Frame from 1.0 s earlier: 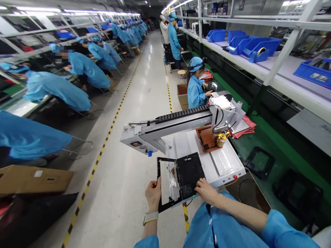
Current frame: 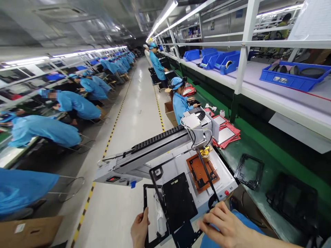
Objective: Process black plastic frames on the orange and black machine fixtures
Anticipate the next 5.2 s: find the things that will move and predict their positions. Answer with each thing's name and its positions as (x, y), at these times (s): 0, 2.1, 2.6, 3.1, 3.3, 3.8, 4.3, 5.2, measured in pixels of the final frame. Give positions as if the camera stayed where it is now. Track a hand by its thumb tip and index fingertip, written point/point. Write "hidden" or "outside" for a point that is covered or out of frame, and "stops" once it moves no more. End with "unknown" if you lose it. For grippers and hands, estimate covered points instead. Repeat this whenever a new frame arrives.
black hinged fixture lid: (155, 215) hidden (159, 205) (154, 209) (155, 207) (155, 207) (154, 207) (174, 199)
black plastic frame: (184, 200) (269, 142) stops
black plastic frame: hidden (248, 170) (220, 188) (180, 198) (180, 198) (179, 199) (179, 199) hidden
right hand: (206, 230)/(198, 225) (245, 184)/(244, 183) (221, 208)/(219, 206) (187, 218)/(186, 219) (186, 220)/(183, 221) (188, 228)/(181, 218) (189, 228)/(182, 216) (199, 233)/(196, 224)

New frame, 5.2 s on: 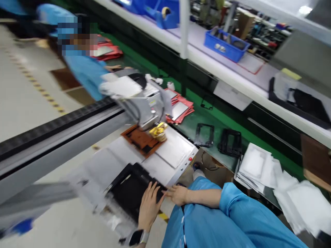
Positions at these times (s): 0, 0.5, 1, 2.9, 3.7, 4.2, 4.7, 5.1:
white foam sleeve: (255, 162) (255, 162) (252, 166) (243, 125) (228, 138) (291, 173) (298, 189) (298, 189)
stack of black plastic frames: hidden hidden hidden (214, 125) (216, 121) (224, 130) (233, 140) (225, 142)
right hand: (174, 201)/(168, 197) (238, 162)/(237, 159) (258, 171)/(261, 175) (265, 123)/(263, 127) (246, 134)/(247, 136) (305, 182)/(306, 183) (325, 199)/outside (249, 149)/(249, 138)

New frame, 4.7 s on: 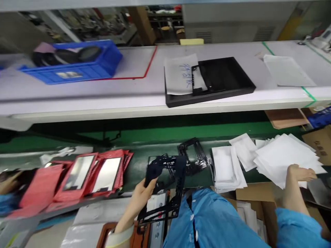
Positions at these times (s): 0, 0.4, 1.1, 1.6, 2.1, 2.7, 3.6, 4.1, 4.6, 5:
stack of black plastic frames: (163, 187) (158, 194) (159, 169) (160, 167) (153, 170) stops
orange hinged fixture lid: (122, 236) (122, 236) (122, 236) (122, 236) (122, 236) (139, 236) (132, 247) outside outside outside
black plastic frame: (123, 245) (123, 245) (123, 245) (123, 245) (123, 245) (123, 237) outside outside (3, 244) (119, 163)
left hand: (158, 178)/(151, 186) (168, 186)/(169, 183) (145, 224)/(147, 218) (132, 226)/(130, 218) (125, 220)/(130, 217) outside/(123, 247) (131, 237)/(141, 234) unknown
right hand: (293, 153)/(301, 156) (185, 185)/(181, 167) (167, 167)/(170, 170) (170, 164)/(175, 162) (156, 194)/(156, 194) (148, 238)/(146, 238) outside outside outside (127, 181)/(128, 178)

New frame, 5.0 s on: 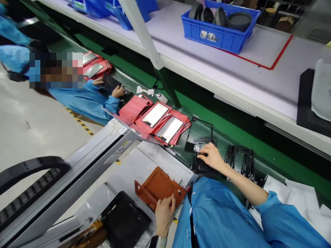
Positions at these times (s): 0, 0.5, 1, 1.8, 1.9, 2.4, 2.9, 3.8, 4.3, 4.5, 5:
stack of black plastic frames: (205, 156) (205, 156) (205, 156) (205, 156) (205, 156) (205, 156) (205, 156) (208, 157) (189, 181) (180, 192) (170, 199)
orange hinged fixture lid: (146, 196) (146, 196) (141, 200) (105, 232) (100, 236) (90, 247) (121, 224) (132, 211) stops
black plastic frame: (200, 138) (233, 125) (199, 122) stops
black plastic frame: hidden hidden (202, 157) (140, 202) (137, 204) (133, 210) (145, 199) stops
left hand: (174, 197)/(174, 204) (173, 198)/(173, 204) (172, 199)/(172, 208) (173, 206)/(175, 213) (173, 206)/(175, 213) (178, 203)/(181, 206) (185, 194)/(188, 193) (192, 190)/(193, 190) (175, 180)/(184, 179) (168, 193)/(175, 189) (160, 207)/(169, 200)
right hand: (197, 156)/(198, 154) (224, 136)/(224, 136) (208, 172)/(208, 170) (176, 200)/(176, 200) (175, 200)/(175, 201) (184, 195)/(174, 188) (198, 176)/(195, 167) (208, 172)/(210, 170) (196, 204)/(200, 201) (194, 210)/(196, 210) (189, 216)/(192, 215)

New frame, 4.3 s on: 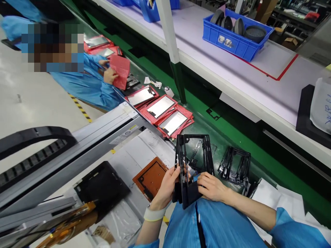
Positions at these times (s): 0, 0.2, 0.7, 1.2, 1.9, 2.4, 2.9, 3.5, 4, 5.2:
stack of black plastic frames: (194, 169) (187, 175) (180, 178) (178, 183) (179, 178) (182, 178) (176, 181) (180, 183) (183, 184) (191, 164)
left hand: (181, 166)/(187, 169) (176, 175)/(180, 175) (172, 182)/(176, 182) (152, 183)/(162, 189) (149, 178)/(164, 181) (157, 175)/(168, 178) (170, 167)/(176, 178) (185, 179)/(183, 180) (163, 184)/(167, 195) (174, 166)/(181, 168)
right hand: (196, 193)/(198, 192) (195, 196)/(195, 198) (191, 200)/(193, 201) (185, 203)/(188, 208) (185, 204)/(189, 207) (185, 216)/(191, 208) (188, 226)/(187, 208) (190, 213)/(190, 210) (182, 225)/(187, 210) (191, 189)/(194, 184)

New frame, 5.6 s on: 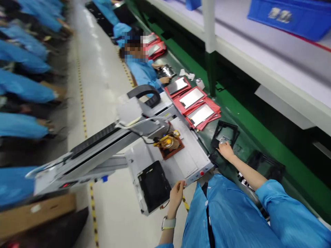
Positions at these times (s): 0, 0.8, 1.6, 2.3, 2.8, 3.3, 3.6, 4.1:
black hinged fixture lid: (154, 185) (142, 194) (109, 220) (113, 214) (123, 207) (132, 197) (135, 192) (135, 193)
black plastic frame: hidden hidden (135, 202) outside outside (147, 246) (215, 168) (265, 139)
left hand: (184, 180)/(185, 183) (162, 179)/(162, 179) (114, 209)/(116, 211) (112, 207)/(125, 203) (124, 200)/(131, 198) (136, 195)/(139, 195) (140, 193)/(141, 195) (139, 200)/(141, 202)
right hand: (217, 148)/(220, 147) (185, 185)/(186, 182) (160, 200)/(161, 198) outside outside (180, 211)/(179, 202) (203, 178)/(203, 173) (259, 144)/(260, 141)

